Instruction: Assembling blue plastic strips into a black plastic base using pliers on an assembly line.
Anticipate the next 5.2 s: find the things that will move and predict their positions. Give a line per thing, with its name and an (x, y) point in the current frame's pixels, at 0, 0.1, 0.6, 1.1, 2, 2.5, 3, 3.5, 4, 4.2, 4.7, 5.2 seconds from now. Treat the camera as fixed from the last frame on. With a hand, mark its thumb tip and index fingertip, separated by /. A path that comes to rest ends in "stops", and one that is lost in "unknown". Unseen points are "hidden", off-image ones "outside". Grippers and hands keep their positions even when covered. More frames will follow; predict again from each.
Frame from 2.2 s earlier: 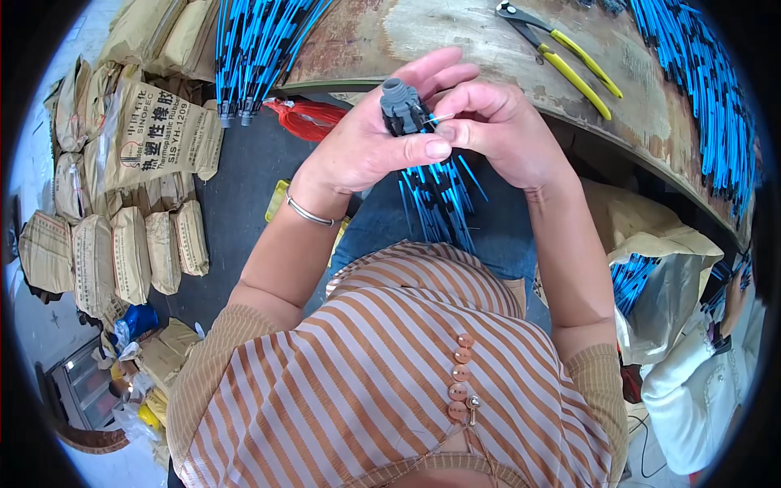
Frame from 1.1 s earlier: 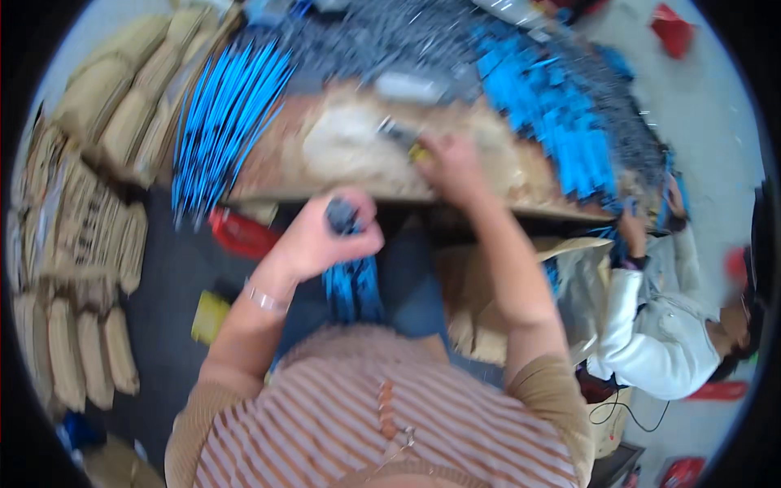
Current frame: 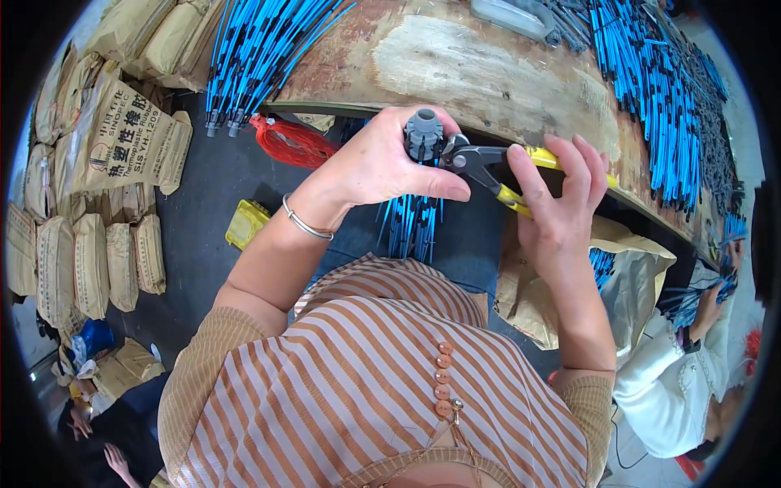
bundle of blue and black plastic ribs: (412, 205) (409, 204) (422, 236) (429, 238) (421, 230) (417, 221) (421, 224) (427, 224) (426, 212) (427, 201) (438, 191) (431, 196)
yellow-handled pliers: (510, 174) (499, 183) (497, 262) (505, 270) (513, 228) (493, 220) (511, 221) (499, 224) (469, 212) (477, 200) (510, 193) (525, 204)
left hand: (458, 197)/(457, 150) (464, 189)/(449, 149) (452, 243)/(472, 192) (458, 253)/(483, 207) (464, 226)/(470, 192) (457, 216)/(457, 183) (451, 222)/(452, 191) (447, 225)/(447, 189) (449, 207)/(449, 167) (450, 186)/(454, 151) (469, 180)/(479, 135) (457, 178)/(472, 130)
right hand: (532, 194)/(508, 154) (522, 202)/(504, 158) (511, 292)/(490, 236) (519, 341)/(483, 287) (541, 274)/(531, 200) (507, 251)/(502, 217) (533, 261)/(525, 239) (505, 251)/(495, 239) (478, 240)/(476, 219) (493, 224)/(493, 204) (518, 228)/(515, 223) (538, 245)/(536, 234)

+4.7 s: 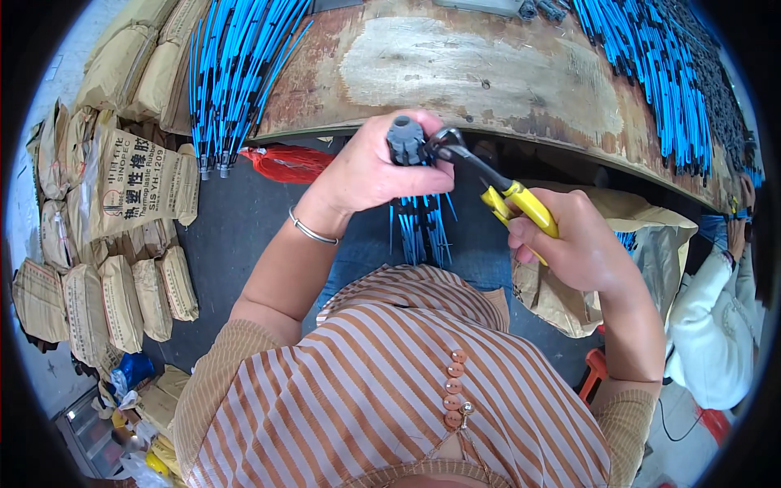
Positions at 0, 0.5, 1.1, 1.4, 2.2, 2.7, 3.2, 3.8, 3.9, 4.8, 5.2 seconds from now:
bundle of blue and black plastic ribs: (419, 205) (413, 210) (426, 231) (418, 198) (321, 224) (513, 207) (460, 258) (397, 223) (394, 221) (435, 229) (432, 248)
yellow-handled pliers: (498, 192) (516, 202) (524, 214) (517, 148) (523, 88) stops
left hand: (448, 189)/(453, 137) (437, 187)/(445, 133) (456, 197)/(463, 172) (452, 164)/(463, 109) (255, 188)/(286, 157) (336, 144)/(397, 127) (413, 276)/(420, 197) (385, 233)/(388, 206) (381, 228)/(383, 204) (433, 235)/(440, 212) (427, 271)/(433, 253)
right hand: (512, 228)/(511, 221) (534, 245)/(533, 231) (549, 265)/(548, 252) (539, 178)/(542, 156) (543, 321)/(525, 260) (527, 296)/(590, 182) (465, 283)/(476, 238) (434, 255)/(432, 147) (471, 243)/(453, 136) (436, 247)/(435, 229) (429, 264)/(428, 252)

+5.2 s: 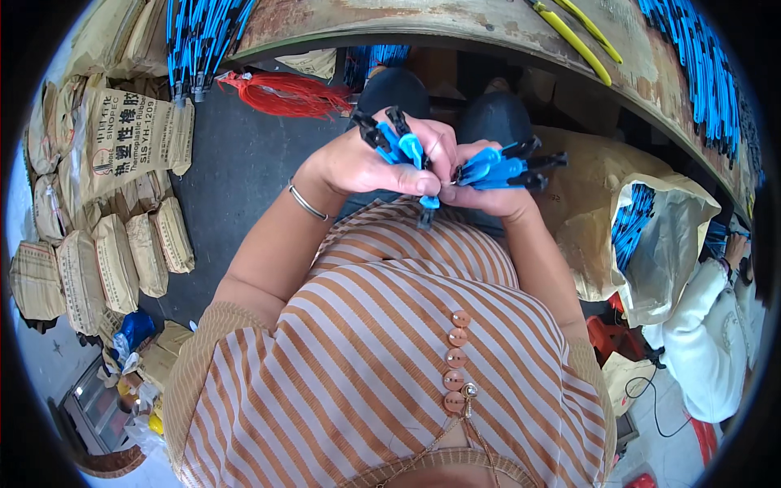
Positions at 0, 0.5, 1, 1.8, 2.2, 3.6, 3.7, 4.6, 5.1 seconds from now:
bundle of blue and black plastic ribs: (442, 173) (446, 139) (457, 112) (417, 159) (416, 164) (419, 138) (418, 137) (418, 137) (424, 134)
dark gray plastic tube with notched hub: hidden hidden hidden (390, 28) (418, 108) (424, 105) (427, 104) (424, 111) (433, 107)
left hand: (436, 197)/(443, 177) (449, 133)/(440, 125) outside (374, 26)/(382, 3) (407, 126)/(427, 82) (348, 85)/(411, 72) (370, 109)/(412, 80) (414, 110)/(422, 85) (437, 131)/(437, 94)
right hand: (436, 195)/(436, 180) (436, 155)/(449, 138) (456, 128)/(456, 102) (433, 165)/(427, 130) (426, 184)/(424, 149) (423, 158)/(440, 115) (421, 156)/(440, 113) (417, 157)/(436, 133) (421, 153)/(442, 111)

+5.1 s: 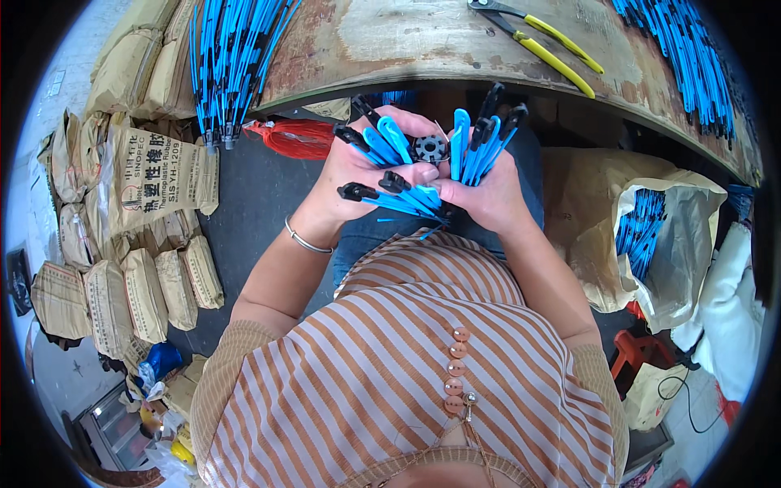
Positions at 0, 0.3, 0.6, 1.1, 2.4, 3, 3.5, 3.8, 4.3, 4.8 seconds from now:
bundle of blue and black plastic ribs: (427, 173) (430, 176) (456, 209) (466, 201) (456, 213) (435, 179) (426, 184) (431, 184) (420, 185) (423, 184)
dark gray plastic tube with notched hub: (430, 150) (428, 161) (455, 184) (464, 180) (459, 194) (445, 164) (428, 176) stops
left hand: (434, 171)/(432, 138) (433, 189)/(430, 144) (452, 201)/(457, 172) (458, 197)/(462, 167) (441, 216)/(466, 168) (361, 139)/(362, 116) (441, 202)/(421, 170) (441, 204)/(422, 171) (432, 202)/(418, 172) (445, 199)/(432, 173)
right hand: (428, 190)/(444, 149) (430, 199)/(442, 152) (507, 182)/(486, 161) (475, 210)/(479, 189) (471, 232)/(440, 187) (436, 204)/(435, 141) (428, 208)/(443, 141) (447, 191)/(483, 132) (436, 205)/(445, 179) (446, 201)/(445, 180)

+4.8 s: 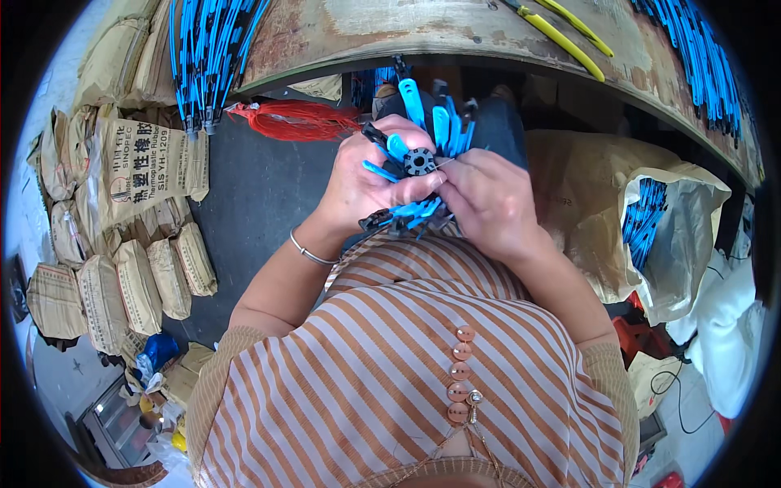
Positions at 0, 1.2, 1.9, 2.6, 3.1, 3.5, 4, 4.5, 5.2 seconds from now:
bundle of blue and black plastic ribs: (417, 165) (452, 142) (467, 157) (454, 158) (435, 154) (449, 156) (453, 155) (435, 142) (436, 154)
yellow-handled pliers: (542, 17) (542, 17) (542, 17) outside (554, 206) (532, 180) (511, 205) (508, 187) (501, 215)
dark gray plastic tube with notched hub: (420, 162) (448, 143) (456, 158) (448, 162) (428, 158) (439, 163) (444, 159) (429, 149) (426, 159)
left hand: (441, 181)/(428, 153) (462, 162)/(455, 114) (471, 180)/(471, 133) (468, 184)/(468, 166) (459, 188)/(450, 157) (465, 200)/(461, 157) (460, 199)/(462, 155) (455, 190)/(459, 145) (447, 201)/(457, 157)
right hand: (443, 183)/(441, 161) (475, 158)/(467, 134) (482, 159)/(486, 172) (539, 13)/outside (534, 237)/(547, 163) (546, 184)/(524, 167) (535, 236)/(517, 189) (531, 216)/(529, 161) (527, 264)/(506, 204)

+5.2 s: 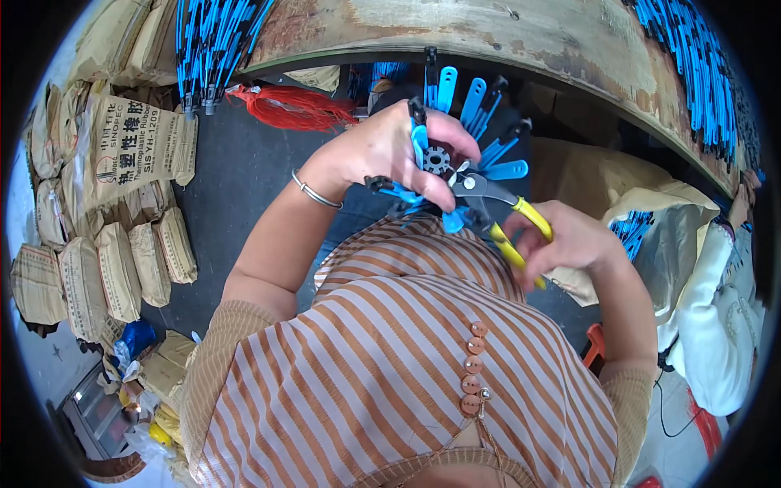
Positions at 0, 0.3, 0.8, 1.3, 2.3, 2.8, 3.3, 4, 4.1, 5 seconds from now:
bundle of blue and black plastic ribs: (447, 155) (438, 143) (450, 156) (442, 150) (445, 143) (447, 156) (441, 157) (431, 126) (432, 115) (216, 10)
yellow-handled pliers: (503, 220) (498, 202) (512, 204) (495, 206) (505, 197) (510, 223) (511, 212) (489, 179) (507, 155) (511, 1)
dark gray plastic tube with notched hub: (436, 160) (432, 147) (440, 163) (435, 158) (440, 145) (441, 163) (437, 161) (430, 122) (424, 102) hidden
left hand: (454, 202)/(467, 160) (456, 193)/(466, 151) (464, 200)/(469, 160) (460, 202)/(462, 161) (462, 184)/(463, 147) (466, 204)/(466, 164) (457, 203)/(461, 164) (453, 160)/(450, 128) (451, 132)/(445, 104) outside
right hand: (524, 268)/(506, 209) (518, 274)/(501, 195) (544, 238)/(525, 179) (518, 232)/(506, 192) (529, 237)/(522, 203) (528, 268)/(517, 250) (530, 250)/(525, 238) (508, 224)/(508, 208) (518, 203)/(519, 186) (519, 25)/(539, 7)

